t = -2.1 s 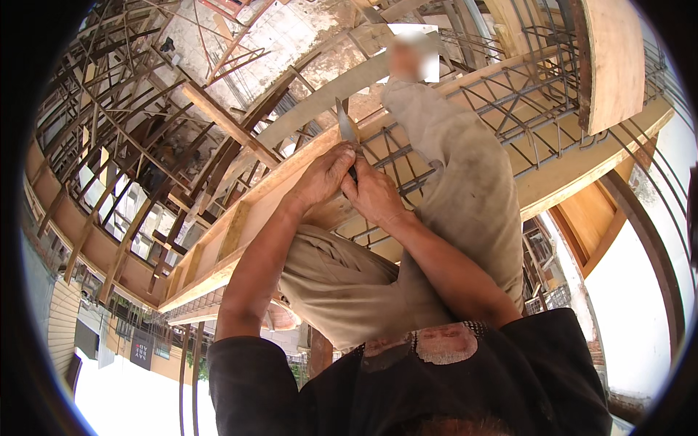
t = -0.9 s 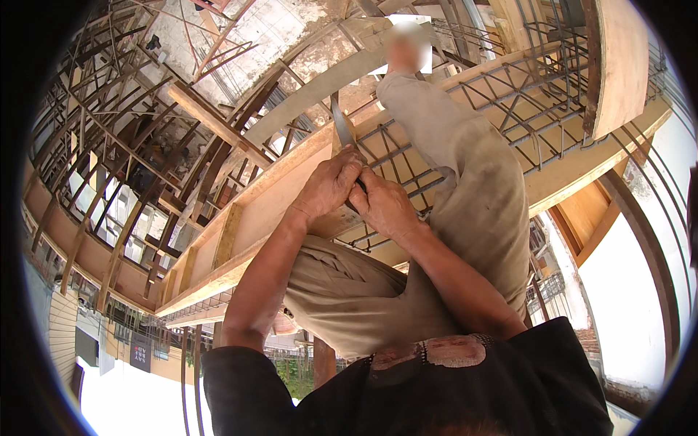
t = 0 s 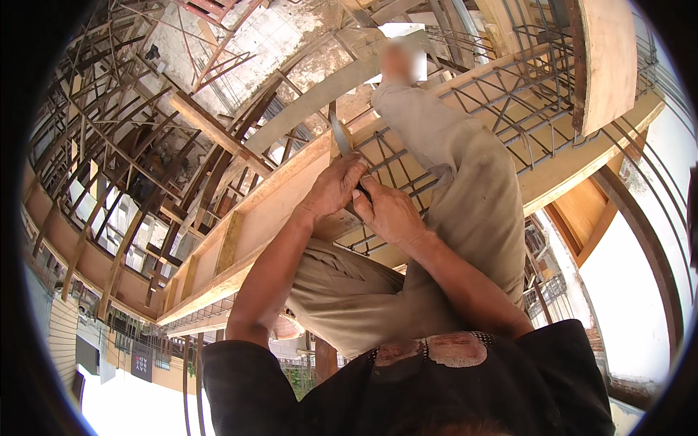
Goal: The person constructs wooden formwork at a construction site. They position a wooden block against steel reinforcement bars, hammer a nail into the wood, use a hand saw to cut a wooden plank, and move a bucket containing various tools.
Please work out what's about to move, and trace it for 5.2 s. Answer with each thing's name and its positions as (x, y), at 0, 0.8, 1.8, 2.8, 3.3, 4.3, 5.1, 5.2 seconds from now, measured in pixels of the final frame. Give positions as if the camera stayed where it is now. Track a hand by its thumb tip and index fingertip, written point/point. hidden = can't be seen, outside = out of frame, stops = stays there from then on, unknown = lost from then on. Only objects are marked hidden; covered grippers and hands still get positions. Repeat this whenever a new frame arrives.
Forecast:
hand saw with black handle: (347, 149) (340, 162) (341, 152) (341, 151) (339, 146) stops
left hand: (361, 163)/(362, 161) (359, 160)/(359, 185) (367, 154)/(361, 173) (367, 150)/(359, 175) (369, 153)/(358, 176) (371, 135)/(363, 165) (362, 136)/(359, 166) (360, 140)/(358, 166)
right hand: (357, 193)/(362, 183) (348, 214)/(351, 193) (354, 210)/(363, 182) (359, 206)/(366, 185) (357, 204)/(361, 183) (371, 183)/(371, 168) (357, 190)/(362, 174) (356, 198)/(360, 181)

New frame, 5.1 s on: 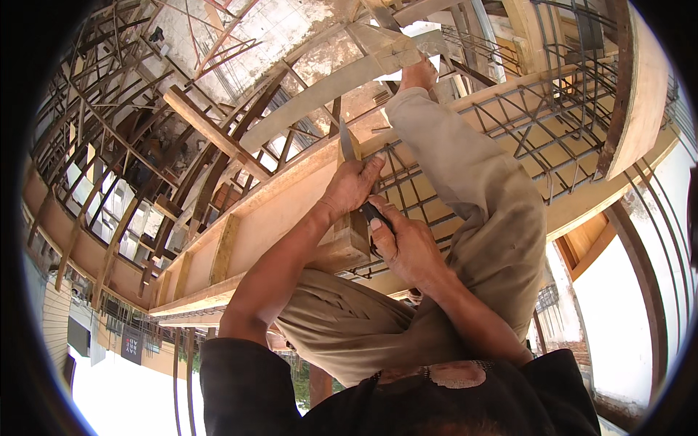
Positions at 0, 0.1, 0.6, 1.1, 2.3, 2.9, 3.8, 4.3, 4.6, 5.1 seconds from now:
left hand: (380, 154)/(372, 185) (378, 159)/(371, 185) (379, 148)/(370, 179) (377, 152)/(370, 180) (377, 150)/(370, 175) (350, 130)/(358, 156) (340, 167)/(340, 180) (344, 167)/(346, 166) (350, 160)/(354, 167) (347, 172)/(350, 171)
right hand: (372, 222)/(377, 200) (370, 233)/(374, 209) (368, 217)/(373, 195) (372, 218)/(376, 198) (373, 214)/(377, 192) (354, 213)/(362, 179) (330, 215)/(347, 185) (345, 214)/(364, 175) (346, 202)/(363, 175) (349, 213)/(366, 192)

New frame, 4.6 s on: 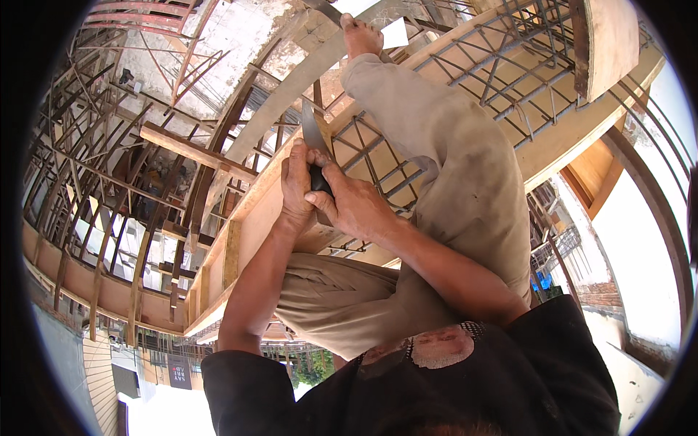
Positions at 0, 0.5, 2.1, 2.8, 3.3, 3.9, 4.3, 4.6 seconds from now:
right hand: (307, 184)/(322, 154) (311, 193)/(328, 169) (308, 201)/(323, 166) (303, 205)/(322, 185) (303, 198)/(322, 179) (302, 197)/(322, 180) (306, 196)/(326, 179) (303, 192)/(319, 174)

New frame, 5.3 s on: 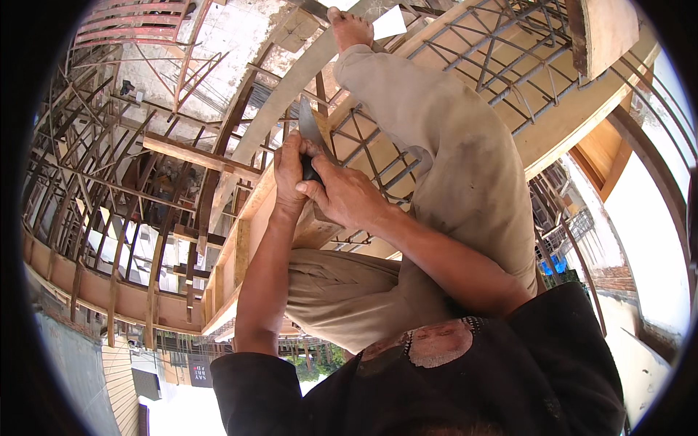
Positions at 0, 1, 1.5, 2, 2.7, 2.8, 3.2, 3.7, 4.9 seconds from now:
hand saw with black handle: (310, 133) (320, 138) (325, 125) (310, 127) (311, 128) (324, 119) (320, 135) (323, 137) (314, 132)
left hand: (308, 141)/(309, 153) (320, 147)/(315, 142) (322, 139)/(313, 123) (305, 140)/(303, 143) (306, 142)/(306, 145) (321, 131)/(316, 134) (311, 142)/(311, 138) (311, 143)/(312, 143) (309, 140)/(306, 139)
right hand: (303, 190)/(321, 174) (311, 190)/(328, 172) (312, 176)/(328, 155) (300, 175)/(318, 162) (304, 184)/(318, 165) (308, 168)/(323, 152) (310, 188)/(326, 169) (307, 192)/(325, 170) (304, 185)/(320, 165)

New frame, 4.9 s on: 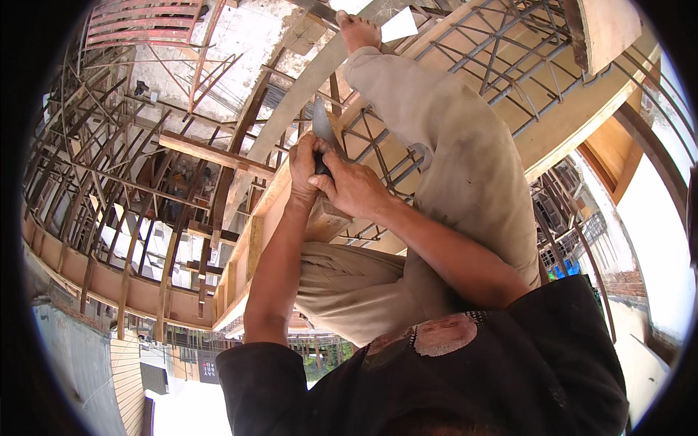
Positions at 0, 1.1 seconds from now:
right hand: (313, 181)/(329, 163) (311, 192)/(329, 177)

